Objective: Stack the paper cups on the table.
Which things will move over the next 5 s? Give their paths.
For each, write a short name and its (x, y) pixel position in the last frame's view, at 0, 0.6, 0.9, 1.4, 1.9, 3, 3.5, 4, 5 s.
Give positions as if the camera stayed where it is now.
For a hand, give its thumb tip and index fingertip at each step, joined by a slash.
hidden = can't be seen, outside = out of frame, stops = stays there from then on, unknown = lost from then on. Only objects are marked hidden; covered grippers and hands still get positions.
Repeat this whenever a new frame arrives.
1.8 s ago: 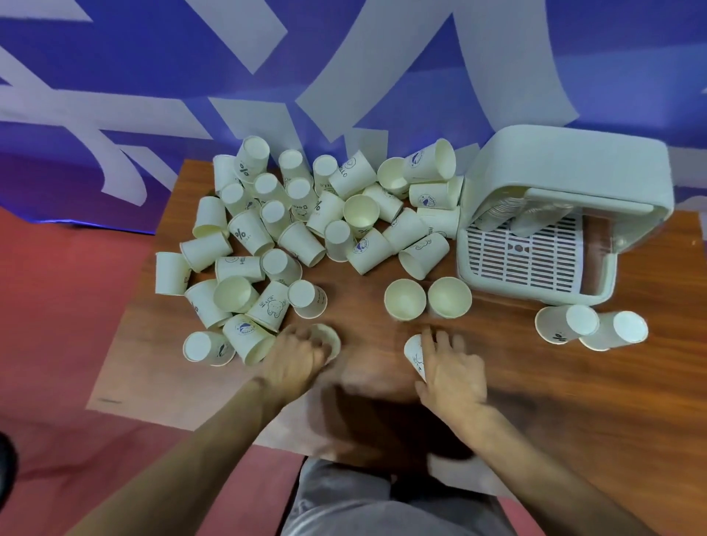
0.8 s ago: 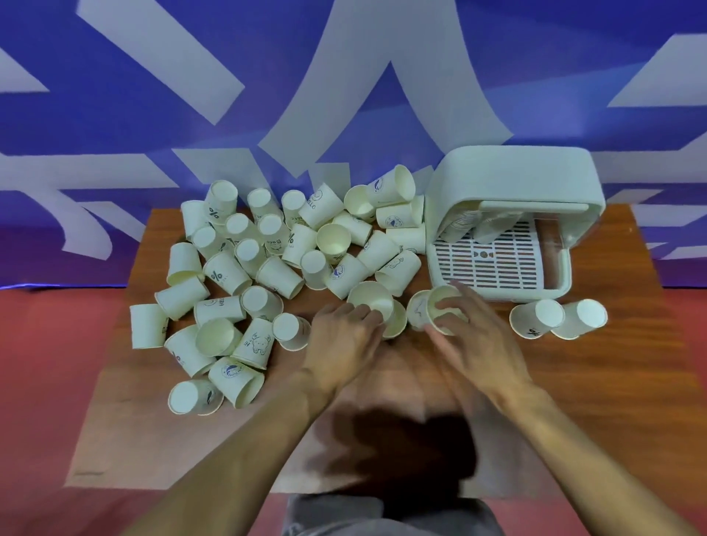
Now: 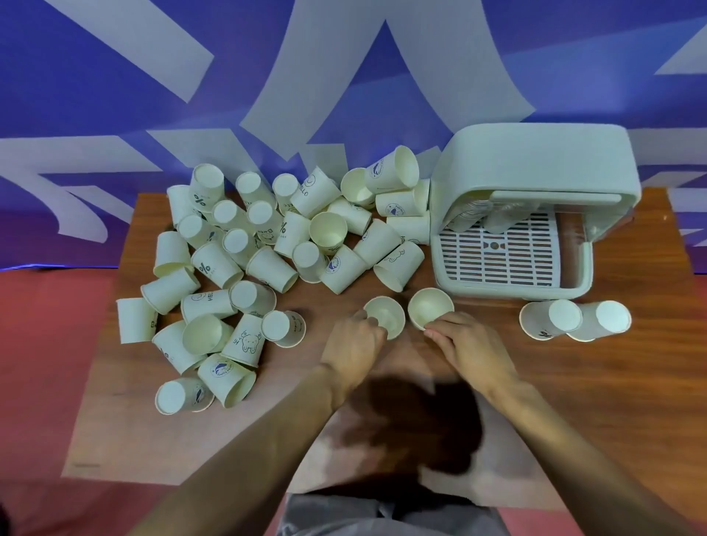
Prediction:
paper cup with cartoon: (283, 327) (287, 327) (289, 327) (319, 331) (328, 288) (390, 314) hidden hidden hidden
paper cup with blue logo: (342, 270) (342, 270) (340, 269) (338, 275) (425, 266) (430, 305) hidden hidden hidden
white paper cup: (252, 297) (252, 297) (252, 297) (252, 297) (252, 297) (252, 297) (257, 296) (271, 298) (311, 357)
white paper cup: (309, 261) (309, 261) (309, 261) (309, 261) (309, 261) (309, 261) (307, 262) (318, 282) (324, 298)
left hand: (366, 356)/(366, 356) (313, 315)/(315, 306) (268, 336)/(281, 311) (324, 350)/(302, 308) (338, 307)/(328, 311) (394, 344)/(384, 337) (261, 303)/(236, 274) (282, 321)/(259, 294) (311, 379)/(297, 360)
right hand: (430, 334)/(428, 335) (368, 286)/(367, 290) (343, 276)/(354, 253) (343, 286)/(346, 278) (440, 292)/(438, 287) (433, 324)/(429, 323) (323, 271)/(302, 240) (327, 303)/(315, 274) (324, 314)/(326, 314)

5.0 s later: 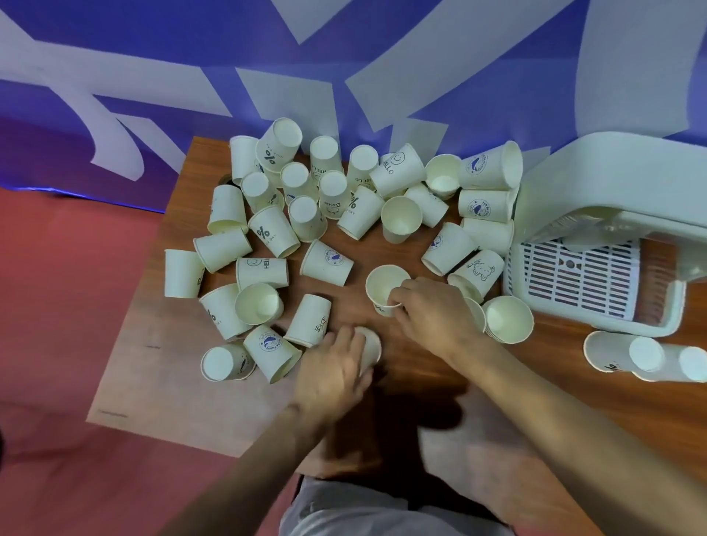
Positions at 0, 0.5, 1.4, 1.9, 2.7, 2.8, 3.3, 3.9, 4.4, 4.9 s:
stack of paper cups: (474, 315) (474, 315) (474, 315) (460, 315) (437, 335) stops
stack of paper cups: (507, 319) (507, 319) (507, 319) (511, 317) (493, 330) stops
white paper cup: (366, 347) (393, 332) (464, 316) hidden hidden hidden hidden hidden hidden hidden
white paper cup: (388, 288) (421, 277) (512, 317) hidden hidden hidden hidden hidden hidden hidden
white paper cup: (400, 219) (400, 219) (400, 219) (400, 219) (400, 219) (400, 219) (402, 215) (434, 228) (451, 323) (442, 333)
paper cup with blue logo: (492, 168) (492, 168) (492, 168) (492, 168) (492, 168) (492, 168) (494, 167) (498, 215) (528, 315) (499, 331)
left hand: (370, 372)/(356, 349) (390, 351)/(394, 315) (473, 345)/(465, 343) (463, 342)/(459, 343) (448, 292)/(430, 301) (438, 253)/(428, 256) (407, 232)/(402, 230) (439, 249)/(431, 252) (452, 354)/(446, 358) (435, 364)/(428, 368)
right hand: (396, 307)/(396, 307) (431, 296)/(430, 293) (521, 350)/(519, 346) (507, 341)/(501, 344) (525, 281)/(518, 287) (517, 248)/(510, 246) (481, 200)/(506, 165) (512, 242)/(513, 236) (544, 348)/(539, 344) (552, 337)/(548, 323)

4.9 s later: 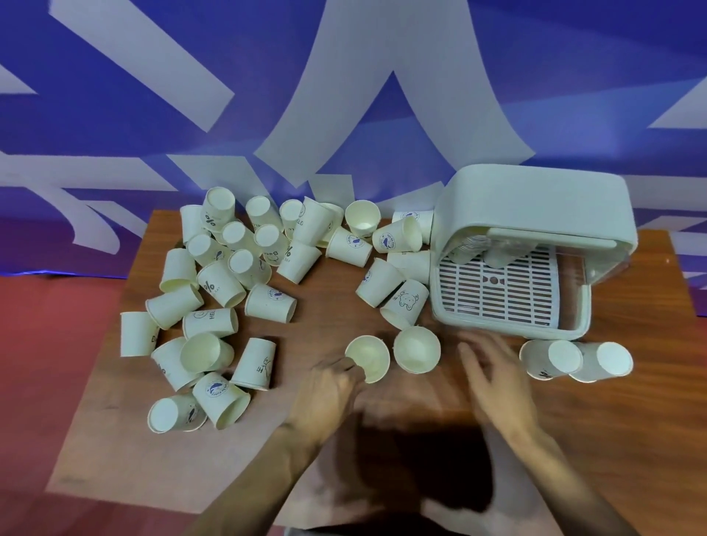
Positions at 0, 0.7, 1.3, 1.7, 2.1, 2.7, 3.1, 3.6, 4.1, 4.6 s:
paper cup with percent sign: (550, 358) (550, 358) (564, 356) (547, 366) (500, 375) (493, 364) (465, 329) (373, 345) (373, 346) (366, 350)
paper cup with cartoon: (603, 361) (603, 361) (604, 362) (585, 370) (555, 392) (546, 377) (520, 328) (444, 330) (425, 343) (418, 343)
left hand: (361, 389)/(353, 393) (376, 381)/(372, 374) (560, 388)/(591, 354) (549, 386)/(563, 357) (521, 414)/(510, 377) (489, 406)/(497, 394) (486, 357)/(474, 358) (386, 376)/(380, 385) (379, 375)/(376, 383) (369, 378)/(371, 382)
right hand: (462, 349)/(458, 336) (496, 329)/(503, 318) (615, 383)/(637, 343) (595, 389)/(610, 350) (552, 419)/(570, 400) (550, 399)/(550, 389) (526, 358)/(522, 352) (454, 358)/(450, 358) (432, 373)/(430, 370) (423, 370)/(419, 368)

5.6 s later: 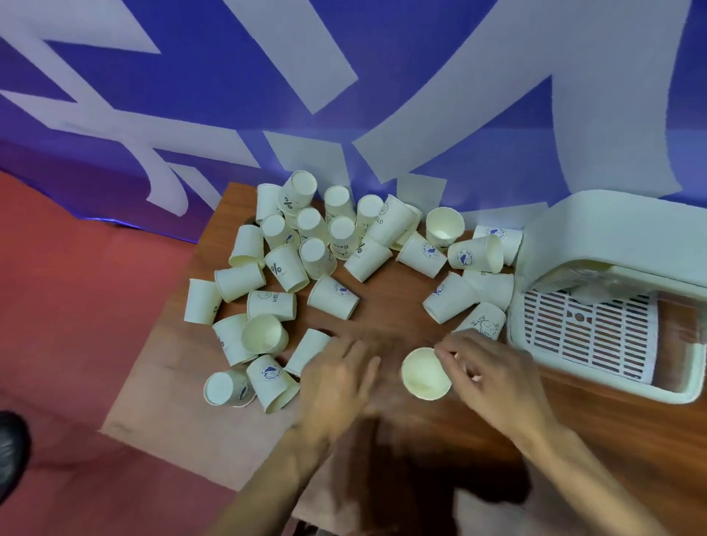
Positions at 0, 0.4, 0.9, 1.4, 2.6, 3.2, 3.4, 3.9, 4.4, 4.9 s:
stack of paper cups: (426, 374) (426, 374) (426, 374) (426, 374) (426, 374) (428, 370) (429, 366) (564, 321) (560, 324) (556, 322)
stack of paper cups: (483, 376) (483, 376) (483, 376) (483, 376) (483, 376) (479, 371) (482, 373) (667, 357) (615, 343) (622, 336)
white paper cup: (264, 335) (267, 331) (292, 311) (422, 344) (425, 369) hidden hidden hidden hidden hidden
paper cup with blue logo: (333, 297) (324, 300) (341, 293) (508, 349) (476, 370) hidden hidden hidden hidden hidden
left hand: (376, 358)/(371, 354) (286, 343)/(272, 335) (299, 328)/(286, 340) (430, 374)/(411, 387) (421, 402)/(413, 405) (424, 425)/(412, 413) (417, 411)/(418, 399) (547, 356)/(549, 351) (520, 361)/(535, 351) (531, 355)/(538, 342)
right hand: (443, 351)/(441, 356) (316, 299)/(309, 277) (336, 301)/(337, 300) (521, 388)/(515, 378) (476, 401)/(474, 394) (463, 404)/(465, 391) (484, 414)/(479, 402) (652, 391)/(664, 379) (614, 378)/(611, 359) (614, 368)/(616, 352)

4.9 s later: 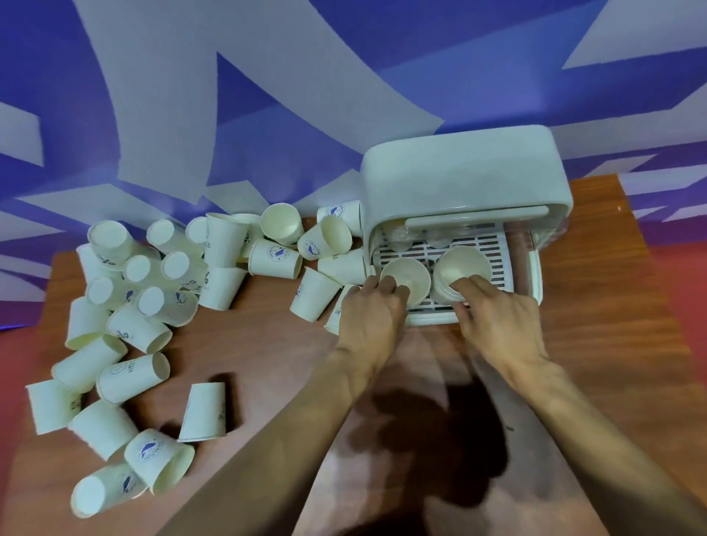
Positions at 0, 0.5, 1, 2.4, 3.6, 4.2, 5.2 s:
white paper cup: (314, 294) (319, 288) (319, 317) (398, 280) (401, 281) (411, 286) hidden
paper cup with cartoon: (339, 309) (339, 309) (332, 342) (507, 294) (482, 265) (456, 276) hidden
paper cup with cartoon: (204, 411) (204, 411) (204, 411) (204, 411) (204, 411) (204, 411) (194, 442)
paper cup with HELLO print: hidden hidden hidden hidden (328, 332) (328, 332) (329, 299)
left hand: (391, 323)/(391, 309) (303, 310)/(304, 285) (301, 331)/(298, 313) (405, 314)/(394, 322) (417, 296)/(407, 303) (401, 322)/(396, 288) (195, 424)/(189, 473)
right hand: (462, 307)/(458, 291) (380, 340)/(371, 330) (343, 330)/(341, 323) (516, 335)/(517, 330) (492, 295)/(487, 286) (463, 309)/(462, 300) (330, 316)/(363, 286)

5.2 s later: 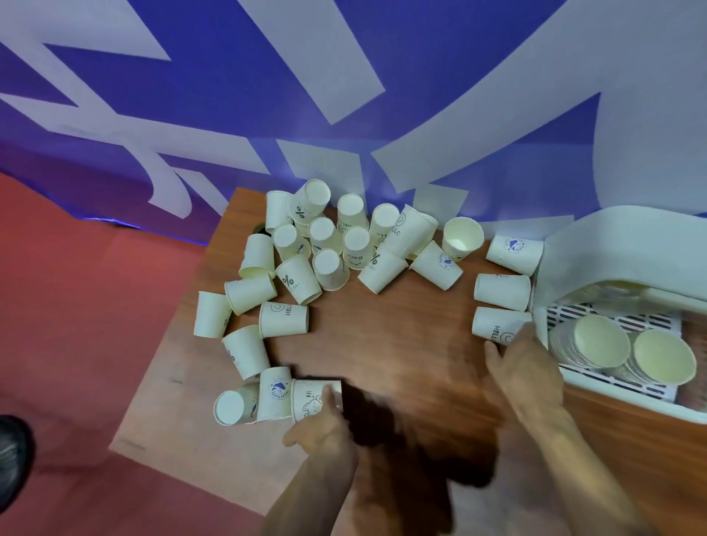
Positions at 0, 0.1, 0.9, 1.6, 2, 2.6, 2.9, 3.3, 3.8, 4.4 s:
paper cup with cartoon: (316, 399) (323, 395) (383, 360) (417, 359) (656, 370) (618, 345) (603, 339) (620, 346) hidden hidden
paper cup with HELLO print: (500, 326) (493, 322) (439, 348) (474, 372) outside outside (674, 355) (693, 363) hidden hidden
paper cup with percent sign: (246, 351) (246, 351) (246, 351) (246, 351) (246, 351) (246, 351) (246, 351) (246, 351) (246, 351) (228, 369)
left hand: (328, 385)/(304, 424) (337, 380)/(307, 416) (388, 389)/(380, 385) (427, 384)/(423, 386) (660, 408)/(653, 403) (623, 377)/(600, 374) (605, 370)/(588, 368) (633, 381)/(618, 353) (277, 357)/(284, 347) (208, 356)/(198, 343)
right hand: (493, 341)/(534, 326) (491, 341)/(525, 323) (464, 368)/(461, 351) (480, 405)/(474, 392) outside (705, 398)/(692, 389) (659, 384)/(653, 379) (668, 384)/(670, 369) (356, 372)/(343, 360) (197, 317)/(194, 290)

